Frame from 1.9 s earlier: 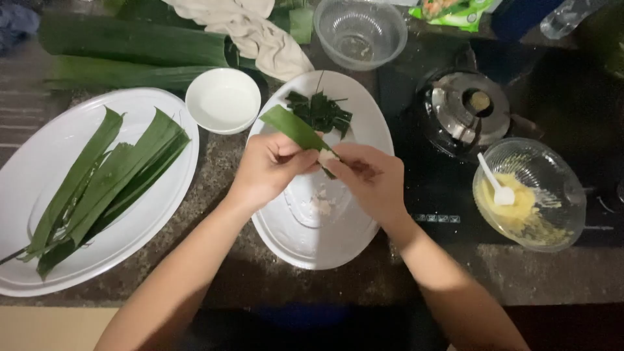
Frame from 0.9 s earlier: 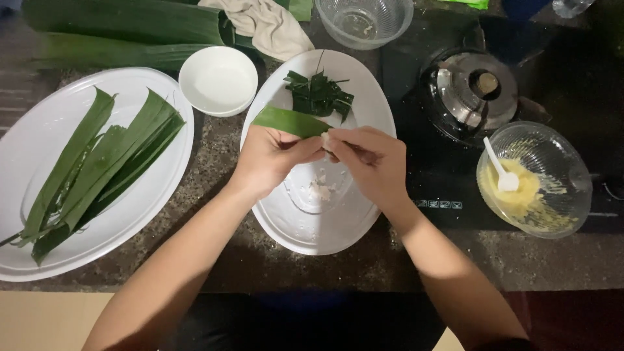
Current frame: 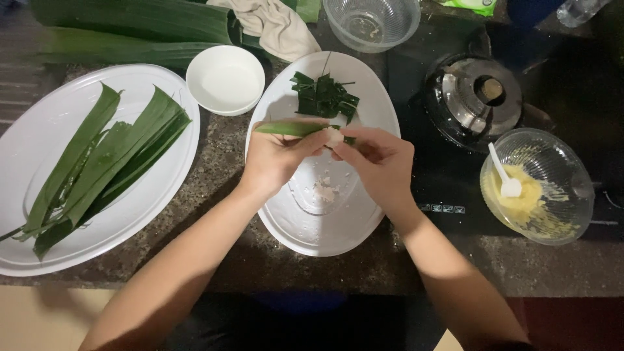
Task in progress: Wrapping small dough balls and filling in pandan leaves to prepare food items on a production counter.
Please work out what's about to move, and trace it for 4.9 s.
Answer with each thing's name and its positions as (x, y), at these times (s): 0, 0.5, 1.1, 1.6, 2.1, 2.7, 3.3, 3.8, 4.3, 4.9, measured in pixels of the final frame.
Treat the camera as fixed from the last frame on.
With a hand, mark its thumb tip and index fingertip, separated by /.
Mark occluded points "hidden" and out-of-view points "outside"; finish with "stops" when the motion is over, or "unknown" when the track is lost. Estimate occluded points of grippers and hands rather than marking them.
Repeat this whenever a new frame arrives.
pandan leaf wrapper strip: (295, 128) (297, 129) (298, 133) (294, 133) (294, 131) (296, 134) (291, 134) (292, 136) (300, 123) (308, 121)
small white dough ball: (333, 136) (335, 135) (335, 136) (335, 142) (335, 138) (336, 141) (331, 143) (330, 144) stops
left hand: (329, 134)/(328, 125) (335, 141)/(335, 134) (342, 139)/(337, 129) (332, 135)/(332, 129) (332, 134)/(334, 134) (341, 132)/(336, 144) (338, 128)/(324, 142) (333, 133)/(326, 139) (321, 130)/(322, 128) (323, 144)/(326, 131)

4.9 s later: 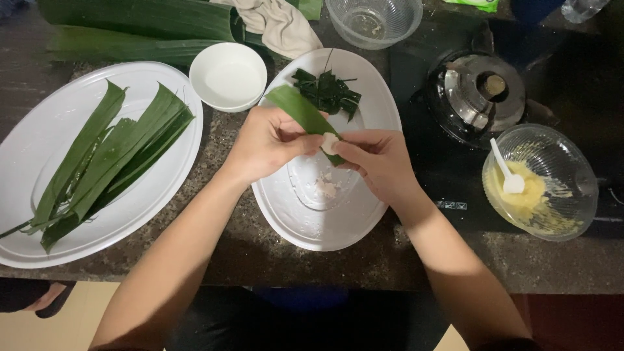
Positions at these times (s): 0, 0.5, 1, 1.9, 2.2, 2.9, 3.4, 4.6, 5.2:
pandan leaf wrapper strip: (308, 117) (336, 99) (362, 92) (361, 92) (351, 96) (320, 116) (316, 121) (311, 123) (319, 110)
small white dough ball: (330, 143) (345, 128) (361, 119) (359, 121) (350, 127) (329, 148) (326, 152) (329, 152) (336, 135)
left hand: (323, 139)/(325, 126) (326, 144)/(324, 126) (311, 165)/(312, 162) (330, 183)/(328, 177) (324, 146)/(321, 138) (332, 135)/(304, 102) (327, 141)/(304, 111) (335, 140)/(323, 126) (335, 144)/(325, 114)
right hand: (338, 148)/(338, 134) (349, 132)/(349, 124) (365, 122)/(369, 111) (361, 126)/(366, 111) (346, 129)/(351, 112) (326, 148)/(325, 134) (322, 150)/(325, 135) (324, 149)/(329, 133) (345, 138)/(348, 122)

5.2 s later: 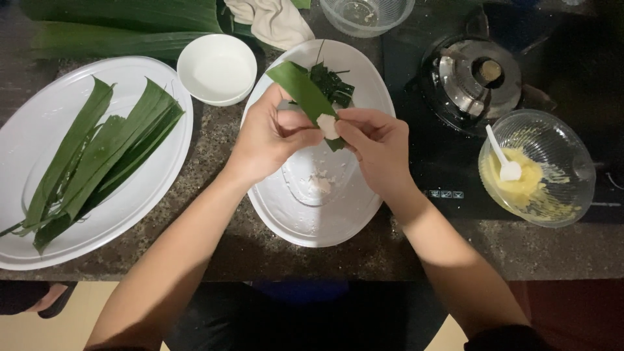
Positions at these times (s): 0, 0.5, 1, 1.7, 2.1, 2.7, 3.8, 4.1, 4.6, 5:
pandan leaf wrapper strip: (310, 100) (312, 102) (326, 96) (329, 100) (332, 104) (333, 105) (332, 100) stops
small white dough ball: (329, 126) (328, 129) (326, 129) (324, 133) (326, 137) (327, 138) (328, 138) (327, 139) (326, 129) (325, 131)
left hand: (327, 135)/(316, 104) (325, 137)/(313, 106) (315, 127)/(304, 101) (312, 130)/(299, 114) (318, 136)/(304, 115) (317, 137)/(310, 122) (319, 129)/(331, 127) (319, 133)/(330, 130) (322, 129)/(326, 119) (322, 130)/(326, 118)
right hand: (338, 128)/(341, 112) (336, 127)/(332, 124) (335, 127)/(329, 127) (331, 131)/(328, 132) (326, 131)/(325, 131) (329, 130)/(326, 131) (334, 128)/(329, 129) (332, 128)/(328, 129) (325, 138)/(319, 122) (322, 141)/(321, 125)

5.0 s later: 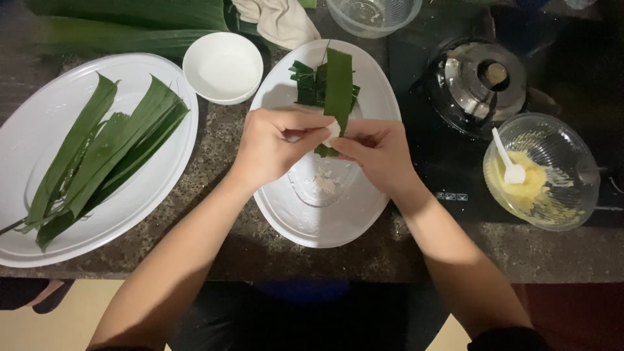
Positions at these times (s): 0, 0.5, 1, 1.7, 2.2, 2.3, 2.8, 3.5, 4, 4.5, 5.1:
pandan leaf wrapper strip: (338, 98) (364, 90) (400, 79) (390, 80) (387, 81) (388, 80) (389, 78) (358, 91) (346, 98) (347, 111) (377, 97)
small white dough ball: (331, 132) (345, 119) (372, 106) (365, 108) (362, 109) (364, 108) (366, 107) (347, 122) (339, 132) (342, 138) (360, 124)
white plastic spoon: (509, 165) (509, 165) (509, 165) (509, 165) (509, 165) (509, 165) (509, 165) (509, 165) (509, 165) (509, 165) (524, 167)
left hand: (328, 131)/(333, 119) (231, 58)/(232, 61) (208, 58)/(223, 57) (208, 77)/(214, 83) (246, 72)/(226, 85) (209, 75)/(216, 80) (239, 20)/(224, 56) (323, 96)/(334, 91) (330, 118)/(331, 113) (369, 113)/(379, 92) (522, 141)/(499, 152)
right hand: (328, 141)/(327, 126) (347, 120)/(345, 118) (373, 104)/(384, 120) (366, 107)/(367, 107) (365, 108)/(366, 104) (368, 107)/(368, 105) (369, 106)/(368, 101) (348, 124)/(349, 112) (341, 127)/(339, 115) (351, 122)/(351, 120) (376, 107)/(381, 112)

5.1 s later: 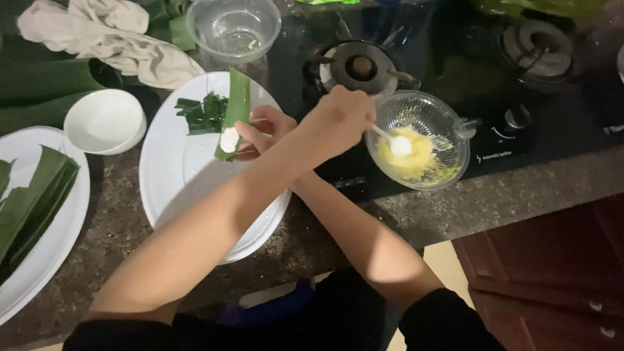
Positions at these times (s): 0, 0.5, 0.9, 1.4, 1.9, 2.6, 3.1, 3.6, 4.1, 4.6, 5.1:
pandan leaf wrapper strip: (236, 113) (238, 110) (239, 111) (240, 111) (242, 109) (244, 107) (242, 115) (245, 109) (232, 113) (208, 125) (203, 121)
small white dough ball: (229, 139) (229, 136) (230, 136) (230, 136) (230, 134) (229, 131) (230, 131) (232, 134) (224, 140) (215, 157) hidden
white plastic spoon: (391, 139) (394, 149) (394, 141) (394, 148) (338, 109) (199, 124) (227, 95) (382, 146) (378, 140) stops
left hand: (373, 118)/(354, 133) (379, 116)/(358, 139) (381, 112)/(369, 127) (377, 116)/(356, 132) (284, 100)/(285, 91) (116, 139)/(140, 124) (143, 112)/(159, 109) (346, 129)/(352, 137) (205, 150)/(198, 127) (200, 153)/(192, 156) (194, 144)/(191, 144)
right hand: (235, 121)/(248, 125) (241, 121)/(249, 122) (243, 120)/(251, 112) (243, 122)/(250, 112) (249, 132)/(260, 101) (243, 120)/(245, 104) (245, 121)/(254, 108) (251, 123)/(255, 102) (228, 125)/(226, 116) (222, 142)/(222, 135) (222, 147)/(214, 133)

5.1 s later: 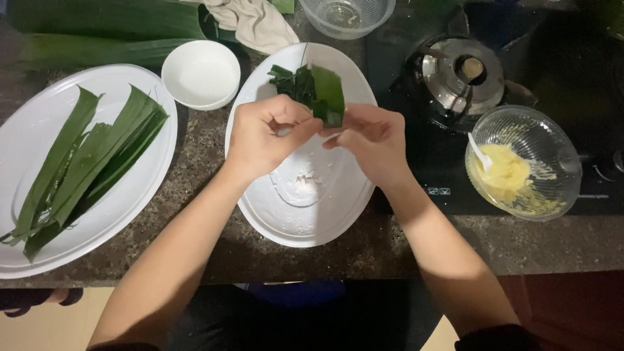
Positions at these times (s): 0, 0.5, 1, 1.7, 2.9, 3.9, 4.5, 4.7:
pandan leaf wrapper strip: (329, 100) (323, 109) (324, 128) (316, 123) (311, 125) (316, 116) (299, 146) (302, 145)
left hand: (315, 123)/(313, 124) (313, 119)/(309, 103) (308, 117)/(321, 118) (313, 122)/(308, 108) (301, 113)/(306, 112) (296, 99)/(306, 87) (317, 67)/(317, 74) (316, 63)/(312, 69)
right hand: (336, 132)/(332, 115) (330, 132)/(334, 131) (328, 131)/(329, 128) (326, 127)/(322, 121) (313, 133)/(316, 117) (317, 130)/(326, 108) (313, 151)/(308, 140) (317, 148)/(308, 139)

